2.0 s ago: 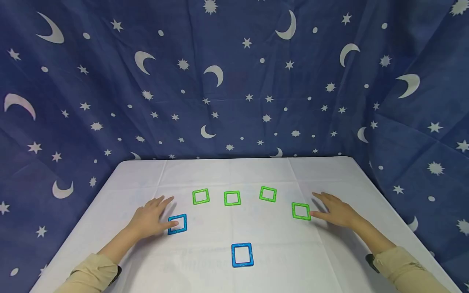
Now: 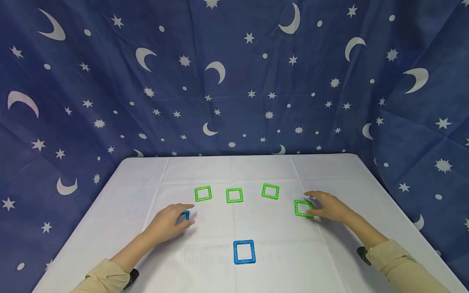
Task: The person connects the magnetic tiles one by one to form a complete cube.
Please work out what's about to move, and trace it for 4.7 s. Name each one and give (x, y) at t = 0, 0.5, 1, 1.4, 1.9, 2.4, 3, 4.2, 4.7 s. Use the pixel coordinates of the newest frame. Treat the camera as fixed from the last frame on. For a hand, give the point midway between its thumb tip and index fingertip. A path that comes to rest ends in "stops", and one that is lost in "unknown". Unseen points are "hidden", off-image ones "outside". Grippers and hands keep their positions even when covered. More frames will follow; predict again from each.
blue square magnetic tile: (244, 251) (244, 251) (244, 251) (244, 251) (244, 251) (245, 251) (243, 243) stops
left hand: (193, 214) (208, 221) (218, 229) (224, 236) (235, 246) (240, 249) (236, 242) stops

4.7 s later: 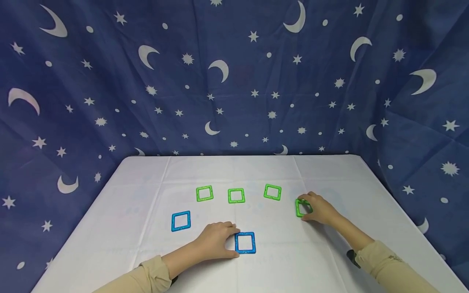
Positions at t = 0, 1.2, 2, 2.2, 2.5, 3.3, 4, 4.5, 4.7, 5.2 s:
green square magnetic tile: (303, 208) (278, 213) (266, 227) (264, 229) (260, 234) (257, 237) stops
right hand: (299, 210) (276, 214) (264, 227) (262, 229) (258, 234) (254, 239) stops

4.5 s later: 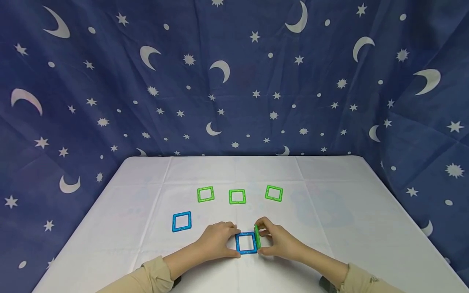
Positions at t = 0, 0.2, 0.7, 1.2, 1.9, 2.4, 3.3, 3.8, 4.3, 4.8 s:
left hand: (240, 244) (240, 244) (241, 238) (238, 216) (240, 196) (242, 197) (241, 199) (241, 199) (243, 191) (241, 196)

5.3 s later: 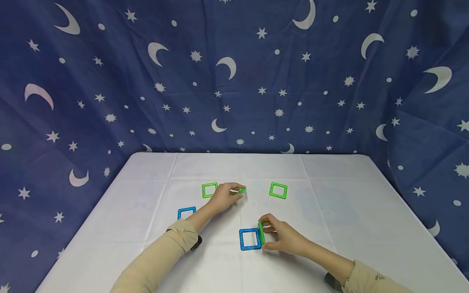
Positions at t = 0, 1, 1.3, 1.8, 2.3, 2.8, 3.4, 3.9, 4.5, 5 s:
blue square magnetic tile: (250, 239) (250, 239) (250, 239) (250, 237) (250, 234) (249, 230) stops
green square magnetic tile: (262, 234) (262, 234) (262, 233) (262, 232) (261, 229) (261, 225) stops
green square magnetic tile: (240, 191) (242, 196) (243, 200) (244, 206) (245, 210) (248, 215) stops
left hand: (243, 192) (237, 196) (237, 199) (238, 204) (239, 209) (241, 214) (242, 215) (244, 219) stops

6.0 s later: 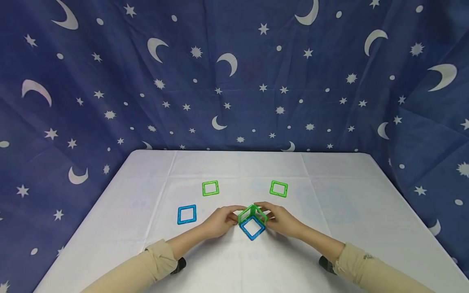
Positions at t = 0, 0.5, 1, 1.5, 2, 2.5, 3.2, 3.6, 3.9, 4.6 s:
green square magnetic tile: (259, 216) (258, 215) (253, 216) (251, 216) (246, 214) stops
green square magnetic tile: (245, 215) (247, 221) (244, 225) stops
left hand: (240, 215) (242, 222) (241, 217) (243, 220) (240, 223) stops
right hand: (259, 213) (256, 213) (249, 214) (259, 206) (272, 193) (275, 187) stops

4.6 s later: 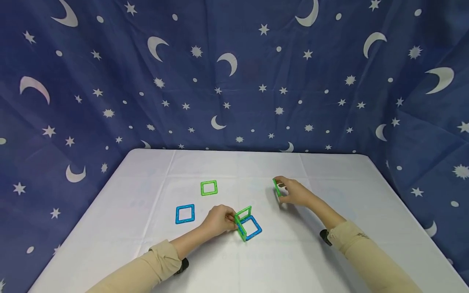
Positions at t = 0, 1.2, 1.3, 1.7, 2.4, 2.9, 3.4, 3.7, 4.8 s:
green square magnetic tile: (243, 214) (244, 214) (244, 214) (243, 214) (243, 213) (243, 212) (242, 212) (243, 212) (235, 220)
green square magnetic tile: (277, 190) (260, 211) (260, 212) (257, 215) (257, 214) (256, 214) (256, 214) (257, 214) (245, 212)
left hand: (237, 225) (237, 224) (237, 224) (237, 224) (240, 218) (241, 215) (239, 219) (239, 220) (234, 233)
right hand: (275, 189) (259, 211) (259, 212) (255, 217) (254, 214) (254, 212) (254, 211) (255, 212) (248, 212)

